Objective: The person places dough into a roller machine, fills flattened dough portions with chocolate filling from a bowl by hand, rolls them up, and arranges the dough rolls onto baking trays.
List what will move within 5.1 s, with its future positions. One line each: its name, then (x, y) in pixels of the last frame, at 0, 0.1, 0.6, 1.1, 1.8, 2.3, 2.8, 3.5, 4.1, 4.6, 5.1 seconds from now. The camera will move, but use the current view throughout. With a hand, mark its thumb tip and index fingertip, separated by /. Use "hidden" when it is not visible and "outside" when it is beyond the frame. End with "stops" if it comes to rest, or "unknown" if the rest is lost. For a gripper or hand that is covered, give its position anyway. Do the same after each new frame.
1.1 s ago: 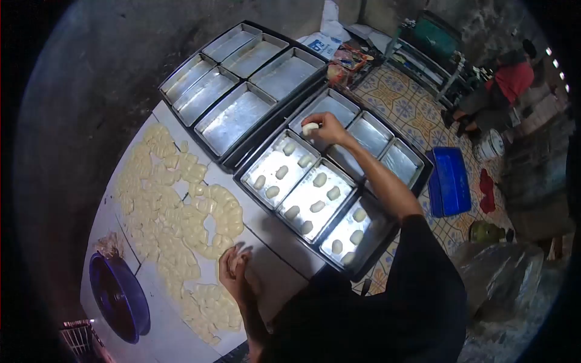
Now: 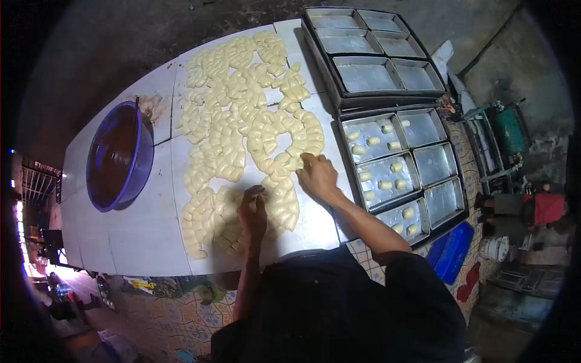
pale dough portion: hidden (300, 164) (304, 235) (396, 265) (254, 232) (186, 244) (110, 241) (128, 171) (133, 197) (246, 220) (427, 165)
pale dough portion: hidden hidden (318, 191) (386, 246) (340, 210) stops
left hand: (259, 198)/(261, 189) (262, 201)/(264, 194) (295, 195)/(309, 195) (300, 189)/(302, 191) (193, 231)/(197, 216) (211, 221)/(214, 197) (178, 222)/(180, 218) (131, 144)/(136, 149) (174, 198)/(177, 186) (257, 203)/(260, 201) (358, 184)/(348, 163)
right hand: (308, 167)/(309, 162) (303, 164)/(304, 160) (339, 218)/(349, 214) (416, 255)/(422, 249) (274, 214)/(272, 219) (225, 228)/(216, 215) (159, 216)/(162, 212) (168, 184)/(178, 165) (189, 198)/(182, 182) (259, 207)/(255, 198) (391, 180)/(385, 158)

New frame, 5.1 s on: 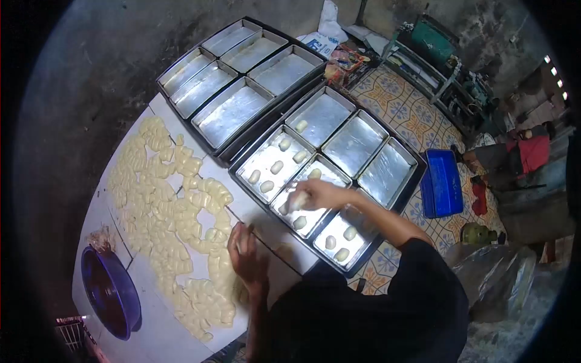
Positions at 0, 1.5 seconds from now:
pale dough portion: (299, 200) (214, 252)
pale dough portion: (285, 251) (203, 298)
left hand: (259, 242)/(240, 228) (192, 313)/(188, 306)
right hand: (301, 207)/(283, 190) (190, 312)/(180, 308)

